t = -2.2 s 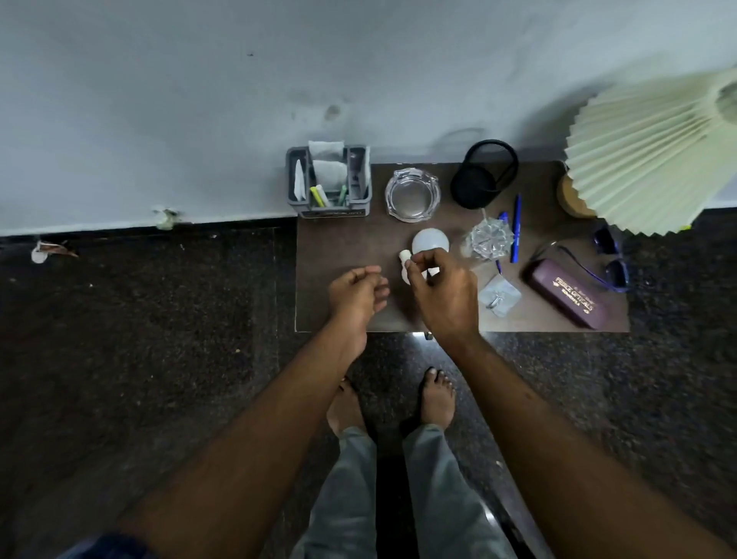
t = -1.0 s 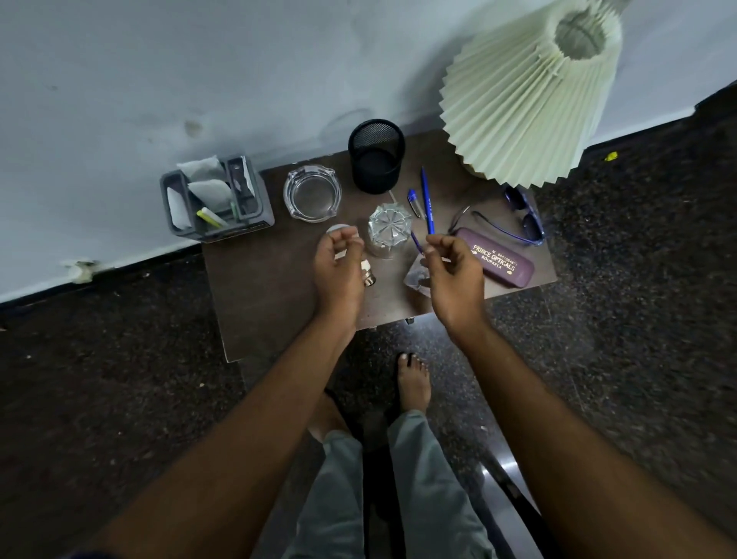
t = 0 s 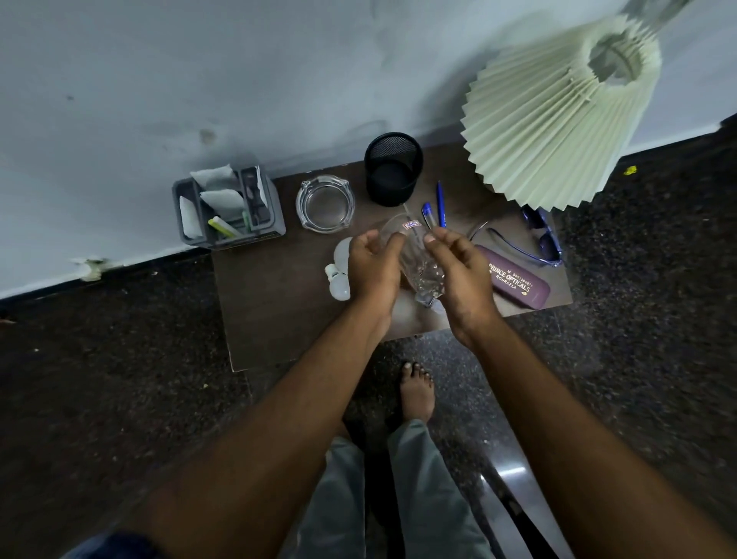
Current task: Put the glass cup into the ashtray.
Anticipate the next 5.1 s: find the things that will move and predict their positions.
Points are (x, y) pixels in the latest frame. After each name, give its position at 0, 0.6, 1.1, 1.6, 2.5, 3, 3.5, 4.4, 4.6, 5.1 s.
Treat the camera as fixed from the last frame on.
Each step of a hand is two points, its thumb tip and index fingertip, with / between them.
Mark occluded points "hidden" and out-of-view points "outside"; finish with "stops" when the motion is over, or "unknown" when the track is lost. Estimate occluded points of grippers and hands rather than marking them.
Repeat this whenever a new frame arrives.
clear drinking glass: (415, 256) (397, 250) (372, 251) (349, 238) (318, 164) (316, 186) stops
left hand: (407, 231)/(390, 235) (395, 241)/(392, 235) (377, 281)/(359, 227) (357, 275)/(331, 217) (297, 148)/(303, 131) (296, 184)/(305, 165) (300, 191)/(309, 171) (283, 181)/(286, 161) (280, 183)/(287, 156) (392, 216)/(401, 199)
right hand: (425, 244)/(426, 236) (405, 237)/(412, 216) (353, 271)/(366, 231) (357, 225)/(345, 217) (331, 126)/(344, 161) (321, 159)/(327, 183) (324, 170)/(328, 191) (318, 162)/(331, 174) (336, 162)/(343, 167) (429, 194)/(424, 203)

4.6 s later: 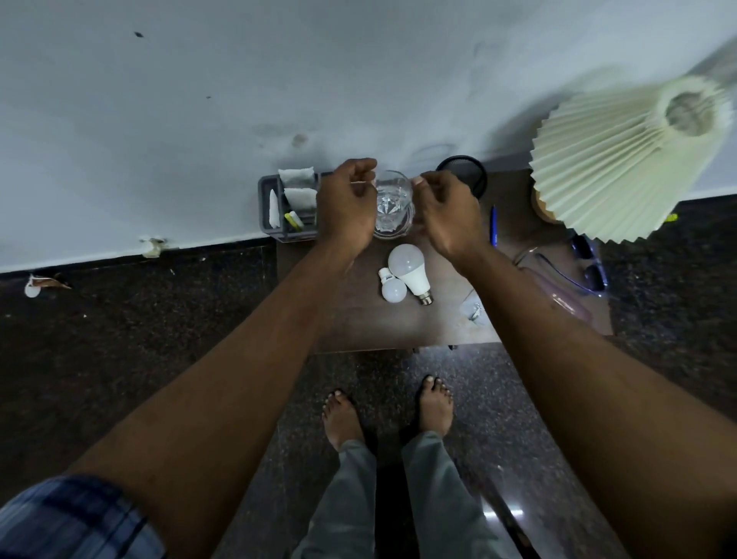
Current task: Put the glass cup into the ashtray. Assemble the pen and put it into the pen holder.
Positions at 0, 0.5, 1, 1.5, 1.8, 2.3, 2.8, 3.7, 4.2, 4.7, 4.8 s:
blue pen body: (493, 227) (493, 227) (493, 227) (493, 227) (496, 226) (500, 222) (493, 247) (488, 258) (494, 288) (494, 285) (491, 279)
blue pen cap: (480, 233) (480, 233) (480, 233) (482, 227) (481, 228) (481, 230) (458, 236) (443, 228) (481, 247) (503, 236) (500, 228)
left hand: (362, 188)/(371, 166) (460, 228)/(472, 215) (470, 259)/(477, 253) (480, 231)/(476, 232) (485, 231)/(475, 229) (484, 232)/(480, 232) (468, 245)/(460, 236) (451, 230)/(442, 228) (488, 256)/(482, 252) (508, 249)/(493, 243) (498, 235)/(490, 239)
right hand: (417, 176)/(417, 181) (500, 213)/(492, 220) (514, 263)/(512, 257) (503, 249)/(504, 259) (498, 251)/(494, 255) (501, 247)/(500, 249) (509, 272)/(503, 267) (509, 281)/(504, 276) (497, 239)/(468, 279) (500, 215)/(488, 260) (502, 205)/(481, 258)

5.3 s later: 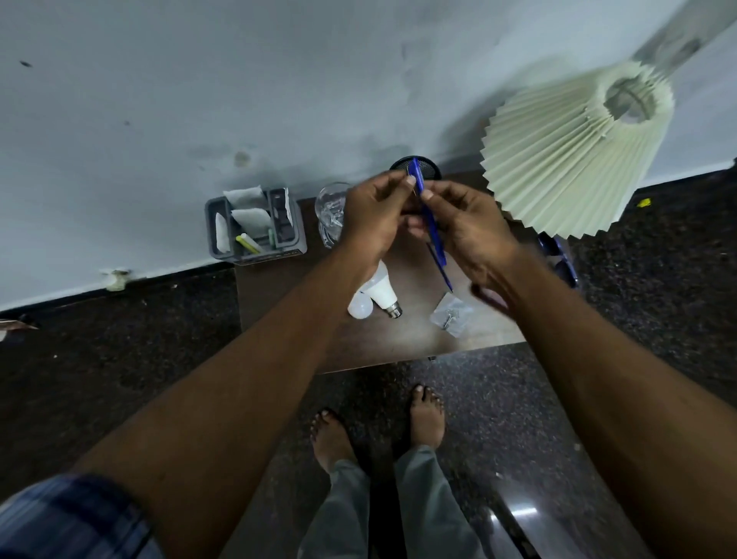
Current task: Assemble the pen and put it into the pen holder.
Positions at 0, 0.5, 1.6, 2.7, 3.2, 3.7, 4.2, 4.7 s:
blue pen body: (432, 226) (412, 180) (411, 176) (408, 192) stops
blue pen cap: (417, 175) (428, 127) (410, 158) stops
thin blue pen refill: (443, 274) (443, 274) (443, 274) (422, 249) (428, 234) (402, 212) (398, 177) hidden
left hand: (409, 186)/(416, 183) (403, 167)/(412, 153) (405, 188)/(413, 175) (413, 252)/(415, 247) (397, 248)/(395, 244) (390, 264)/(398, 260) (382, 278)/(392, 275) (378, 279)/(390, 271)
right hand: (424, 197)/(413, 193) (424, 151)/(424, 146) (419, 170)/(422, 171) (434, 272)/(431, 273) (446, 242)/(447, 234) (432, 189)/(435, 181) (420, 167)/(420, 158) (425, 176)/(424, 172)

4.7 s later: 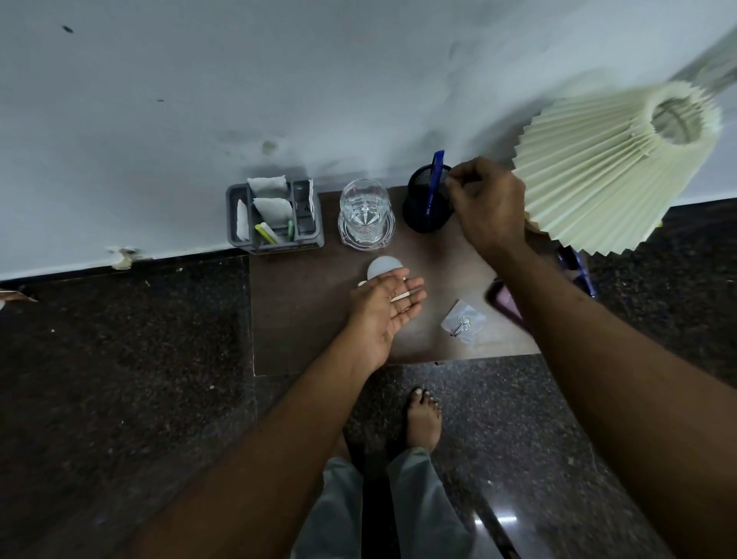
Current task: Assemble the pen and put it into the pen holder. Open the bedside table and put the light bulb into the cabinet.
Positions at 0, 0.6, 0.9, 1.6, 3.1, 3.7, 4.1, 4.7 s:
dark brown cabinet door: hidden hidden hidden (344, 387) (316, 401) (274, 392) (263, 377) (263, 377)
dark brown cabinet door: hidden hidden hidden (509, 382) (515, 450) (571, 438) (580, 435) (580, 435)
left hand: (396, 280)/(409, 273) (411, 320)/(422, 315) (411, 394)/(422, 396) (400, 405)/(401, 399) (352, 495)/(354, 492) (292, 539)/(266, 526) (353, 554)/(350, 537) (367, 440)/(375, 439)
right hand: (454, 179)/(453, 175) (437, 310)/(435, 307) (438, 402)/(438, 404) (449, 389)/(453, 401) (491, 480)/(502, 486) (589, 502)/(596, 506) (569, 515)/(572, 493) (422, 448)/(428, 433)

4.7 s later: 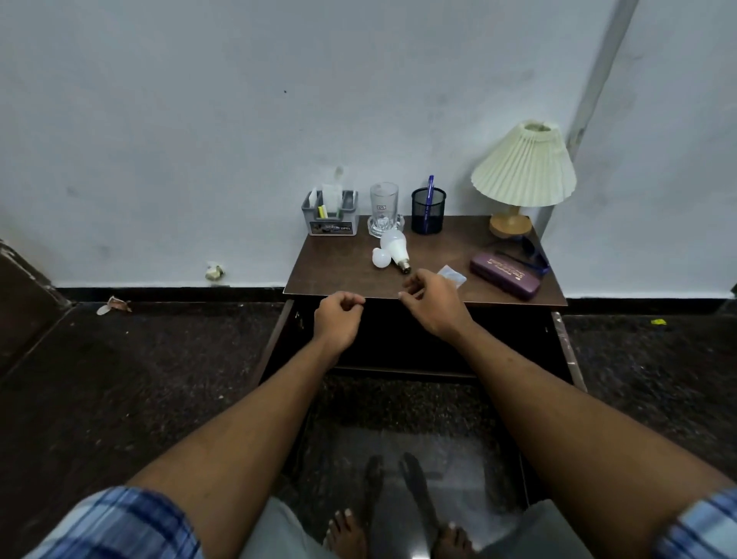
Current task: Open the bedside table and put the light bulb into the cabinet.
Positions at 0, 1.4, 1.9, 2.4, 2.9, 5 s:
small white light bulb: (381, 257) (365, 284) (370, 306) (385, 324) (367, 328) hidden
left hand: (358, 309)/(364, 307) (351, 282)/(356, 274) (350, 306)/(354, 297) (360, 324)/(366, 319) (347, 327)/(352, 323) (348, 305)/(354, 301)
right hand: (399, 295)/(405, 290) (362, 293)/(363, 275) (366, 317)/(371, 297) (383, 335)/(389, 314) (364, 337)/(372, 325) (364, 293)/(374, 295)

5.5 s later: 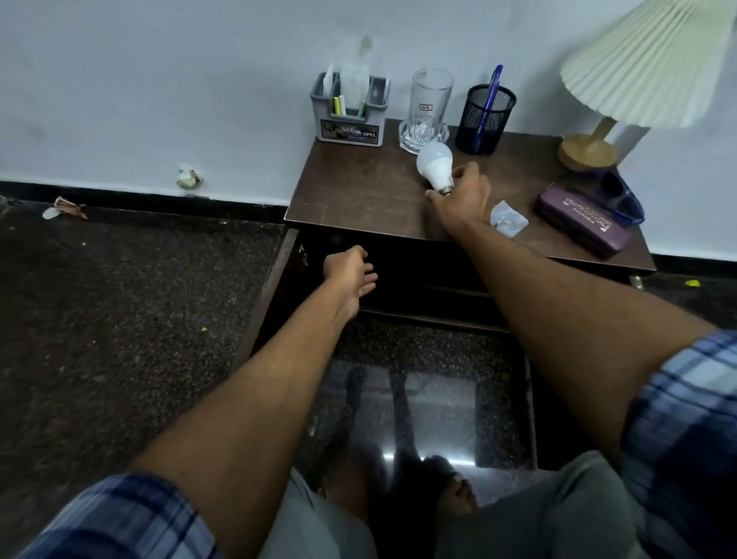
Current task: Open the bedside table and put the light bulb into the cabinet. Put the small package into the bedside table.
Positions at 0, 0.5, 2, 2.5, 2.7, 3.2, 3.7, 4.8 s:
large white light bulb: (436, 167) (412, 189) hidden hidden hidden hidden hidden hidden
small clear square package: (508, 219) (508, 219) (508, 219) (508, 219) (508, 219) (508, 219) (503, 216) (451, 266)
left hand: (363, 256)/(368, 258) (367, 250)/(376, 252) (361, 263)/(366, 267) (393, 260)/(399, 265) (425, 265)/(434, 271) (455, 256)/(467, 261) (466, 252)/(480, 256) (449, 250)/(453, 258)
right hand: (430, 192)/(456, 175) (423, 223)/(432, 216) unknown

